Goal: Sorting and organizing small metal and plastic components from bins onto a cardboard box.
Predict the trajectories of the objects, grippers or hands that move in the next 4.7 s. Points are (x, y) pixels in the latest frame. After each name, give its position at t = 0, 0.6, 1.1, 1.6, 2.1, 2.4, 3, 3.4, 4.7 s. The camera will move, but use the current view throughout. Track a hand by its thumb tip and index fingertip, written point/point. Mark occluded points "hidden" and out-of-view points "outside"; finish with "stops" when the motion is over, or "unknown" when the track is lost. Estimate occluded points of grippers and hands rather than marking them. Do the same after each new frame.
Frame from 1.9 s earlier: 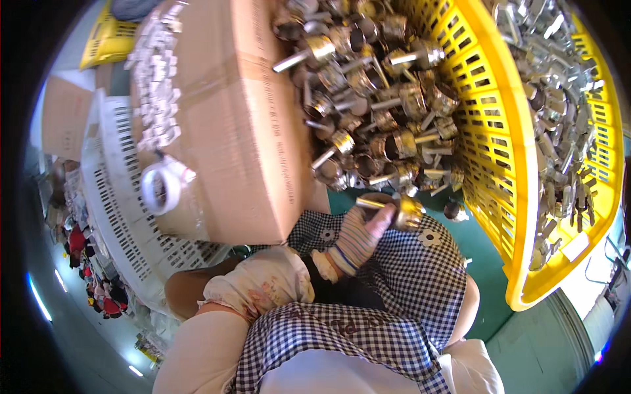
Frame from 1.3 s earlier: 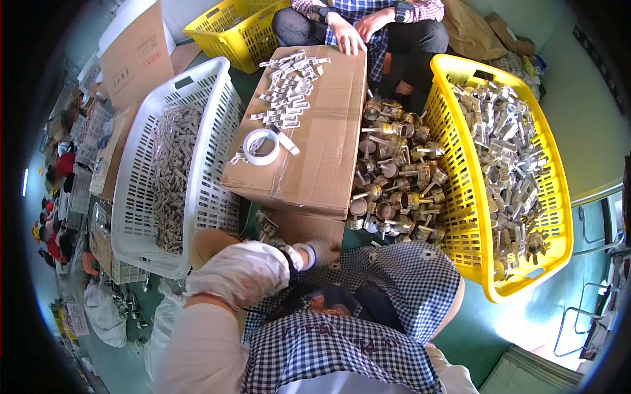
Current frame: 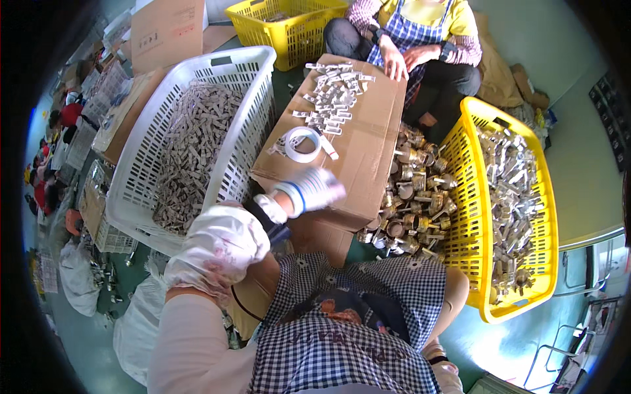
roll of clear tape: (302, 144) (310, 144) (382, 150) (398, 137) (390, 129) (385, 123) (381, 120) (384, 162) (388, 173)
utility knife: (328, 148) (328, 148) (397, 154) (414, 148) (414, 132) (414, 131) (450, 129) (468, 126) (414, 151)
left hand: (340, 192)/(332, 189) (303, 147)/(300, 152) (362, 152)/(366, 147) (378, 121)/(387, 139) (379, 142)/(377, 147) (376, 134)/(375, 138) (373, 130)/(371, 136) (377, 158)/(374, 169) (377, 176)/(375, 176)
right hand: (436, 326)/(437, 318) (502, 299)/(504, 287) (393, 180)/(410, 141) (429, 152)/(422, 154) (430, 135)/(430, 141) (426, 131)/(425, 136) (458, 135)/(448, 137) (478, 143)/(466, 144) (430, 172)/(410, 159)

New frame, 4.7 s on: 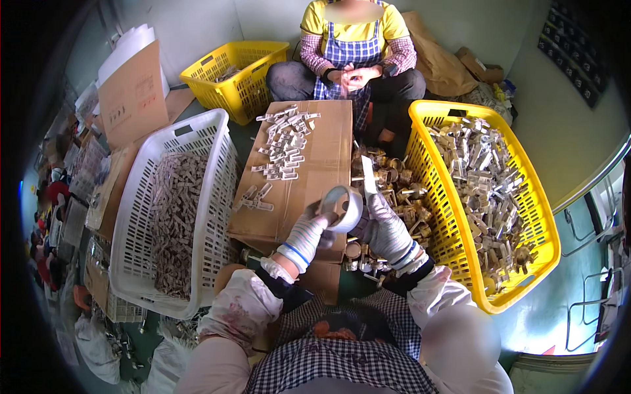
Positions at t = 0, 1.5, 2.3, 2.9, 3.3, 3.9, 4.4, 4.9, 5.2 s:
roll of clear tape: (341, 208) (337, 266) (332, 265) (335, 264) (335, 264) (335, 272) stops
utility knife: (369, 177) (394, 170) (388, 187) (368, 201) (364, 197) (361, 211) (357, 215) (347, 219) (337, 225)
left hand: (333, 213)/(334, 212) (346, 268)/(340, 269) (339, 269)/(325, 263) (344, 268)/(317, 257) (344, 267)/(319, 259) (326, 199)/(327, 193) (335, 206)/(333, 203) (326, 213)/(329, 215) (314, 217)/(319, 220)
right hand: (378, 196)/(358, 189) (410, 195)/(390, 194) (389, 187)/(385, 197) (371, 208)/(366, 201) (367, 208)/(362, 197) (368, 218)/(360, 206) (368, 225)/(355, 212) (371, 219)/(351, 213) (362, 227)/(343, 225)

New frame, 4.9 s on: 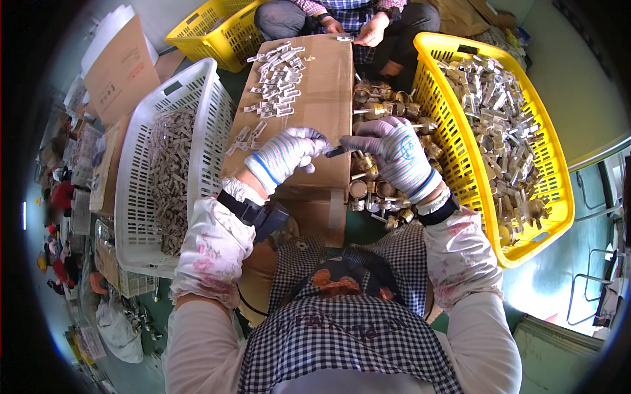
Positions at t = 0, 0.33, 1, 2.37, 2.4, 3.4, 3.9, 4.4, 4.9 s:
utility knife: (345, 149) (332, 156) (326, 177) (321, 185) (320, 185) (321, 194) (321, 194) (319, 194) (365, 132)
left hand: (321, 144)/(325, 146) (307, 150)/(314, 152) (293, 155)/(297, 157) (292, 174)/(292, 176) (291, 173)/(292, 175) (262, 177)/(260, 174) (263, 184)/(259, 182) (266, 220)/(258, 185) (330, 200)/(313, 203)
right hand: (373, 149)/(349, 142) (363, 158)/(339, 155) (327, 184)/(331, 175) (342, 188)/(331, 179) (341, 188)/(332, 179) (339, 196)/(331, 182) (339, 197)/(330, 183) (337, 197)/(329, 184) (364, 140)/(359, 115)

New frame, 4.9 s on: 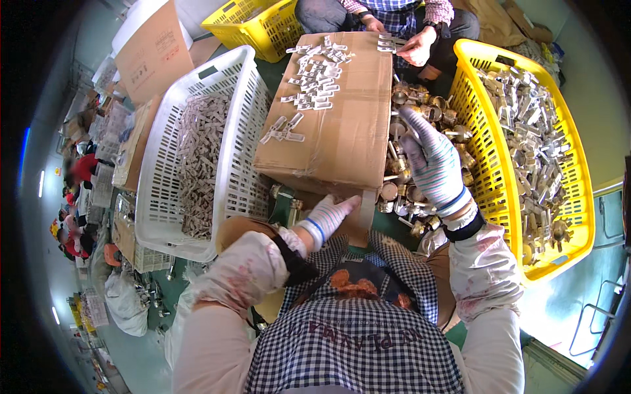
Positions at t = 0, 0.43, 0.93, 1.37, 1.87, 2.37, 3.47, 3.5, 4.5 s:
utility knife: (406, 133) (384, 153) (360, 190) (376, 193) hidden hidden hidden hidden (413, 155)
left hand: (361, 199)/(343, 200) (377, 204)/(363, 194) (374, 202)/(376, 196) (380, 198)/(377, 185) (376, 201)/(381, 189) (386, 213)/(389, 210) (375, 203)/(378, 194) (369, 206)/(372, 196) (386, 205)/(386, 196)
right hand: (404, 141)/(401, 116) (386, 158)/(386, 142) (361, 199)/(352, 191) (364, 220)/(362, 214) (351, 222)/(331, 219) (360, 228)/(349, 221) (282, 303)/(278, 311) (276, 313)/(272, 318) (433, 113)/(406, 118)

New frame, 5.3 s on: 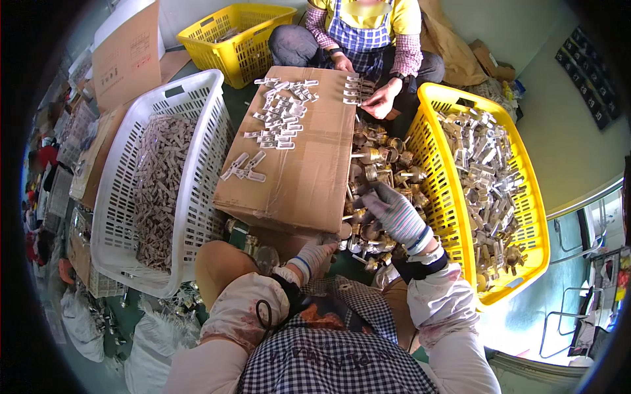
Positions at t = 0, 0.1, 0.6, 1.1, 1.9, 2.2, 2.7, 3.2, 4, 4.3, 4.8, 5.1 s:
utility knife: (367, 200) (353, 202) (352, 227) (340, 238) (340, 245) (342, 244) (338, 243) (335, 240) (340, 234) (328, 219) (257, 179) (259, 174)
left hand: (336, 245)/(337, 246) (330, 242)/(331, 243) (329, 240)/(329, 238) (330, 240)/(330, 240) (328, 242)/(329, 235) (329, 241)/(331, 235) (326, 241)/(327, 232) (327, 240)/(328, 236) (338, 239)/(339, 236) (340, 235)/(342, 232) (346, 241)/(349, 239) (346, 237)/(349, 232)
right hand: (367, 196)/(361, 195) (353, 204)/(348, 198) (351, 235)/(353, 229) (342, 243)/(342, 234) (345, 254)/(339, 248) (347, 254)/(340, 247) (344, 255)/(337, 247) (342, 252)/(335, 244) (339, 233)/(338, 222) (321, 223)/(319, 214) (258, 185)/(255, 175) (255, 170)/(249, 165)

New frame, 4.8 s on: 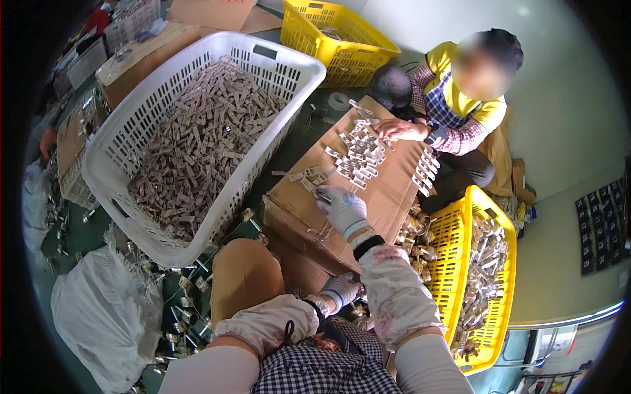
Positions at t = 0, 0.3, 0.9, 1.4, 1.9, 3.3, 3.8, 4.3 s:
utility knife: (321, 196) (324, 192) (330, 184) (359, 181) hidden (353, 174) (280, 130) (355, 124)
small bunch of white plastic clips: (308, 178) (309, 173) (322, 200) (330, 203) (316, 205) hidden hidden hidden
right hand: (320, 202)/(321, 191) (327, 189)/(323, 180) (330, 195)/(332, 183) (348, 187)/(351, 186) (322, 195)/(319, 185) (350, 176)/(354, 167) (318, 136)/(320, 126) (332, 139)/(334, 137)

